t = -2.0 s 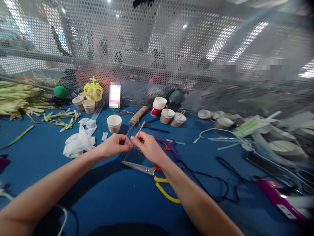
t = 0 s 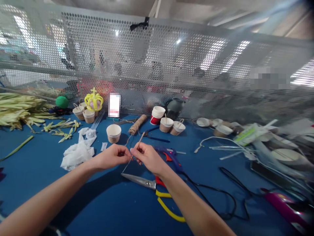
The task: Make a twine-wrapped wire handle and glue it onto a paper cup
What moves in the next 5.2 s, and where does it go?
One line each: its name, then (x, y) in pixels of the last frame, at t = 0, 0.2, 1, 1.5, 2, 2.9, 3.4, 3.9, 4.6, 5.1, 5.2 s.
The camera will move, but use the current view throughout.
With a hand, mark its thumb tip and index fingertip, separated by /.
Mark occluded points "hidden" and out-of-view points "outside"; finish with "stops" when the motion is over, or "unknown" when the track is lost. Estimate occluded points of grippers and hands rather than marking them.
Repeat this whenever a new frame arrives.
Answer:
left hand: (132, 159)/(129, 162) (132, 157)/(129, 161) (133, 157)/(128, 160) (134, 156)/(127, 161) (134, 156)/(128, 160) (134, 151)/(128, 158) (133, 153)/(130, 158) (131, 152)/(127, 158) (133, 155)/(128, 158) stops

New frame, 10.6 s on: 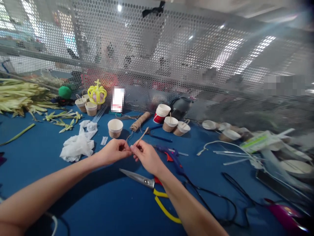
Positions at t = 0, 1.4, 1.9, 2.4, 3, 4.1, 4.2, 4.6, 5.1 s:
twine-wrapped wire: (140, 140) (138, 149) (138, 149) (140, 149) (138, 149) (138, 148) (138, 148) (139, 157) (139, 158)
left hand: (132, 152)/(127, 154) (132, 166)/(128, 165) (132, 166)/(127, 165) (133, 165)/(128, 166) (132, 165)/(127, 167) (131, 164)/(126, 166) (130, 165)/(127, 167) (128, 169)/(127, 171) (129, 171)/(127, 172)
right hand: (130, 146)/(132, 150) (130, 155)/(132, 160) (131, 156)/(132, 161) (131, 155)/(134, 161) (130, 157)/(134, 164) (129, 157)/(133, 163) (132, 155)/(135, 157) (147, 148)/(147, 152) (149, 148)/(147, 153)

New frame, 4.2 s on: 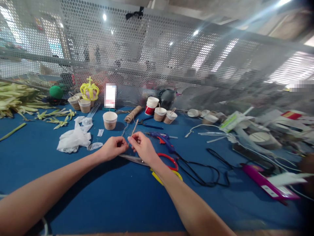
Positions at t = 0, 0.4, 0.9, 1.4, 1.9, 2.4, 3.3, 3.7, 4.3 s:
twine-wrapped wire: (133, 131) (135, 139) (136, 139) (136, 138) (132, 131) (133, 131) (136, 131) (133, 130) (136, 131)
left hand: (128, 147)/(125, 150) (127, 151)/(125, 153) (127, 153)/(126, 154) (127, 153)/(126, 154) (127, 147)/(126, 149) (130, 146)/(127, 149) stops
right hand: (128, 137)/(132, 140) (142, 127)/(142, 133) (143, 128)/(142, 134) (143, 129)/(143, 134) (141, 133)/(141, 139) (128, 141)/(130, 145) (130, 139)/(132, 143) (127, 141)/(128, 144) (128, 140)/(133, 146)

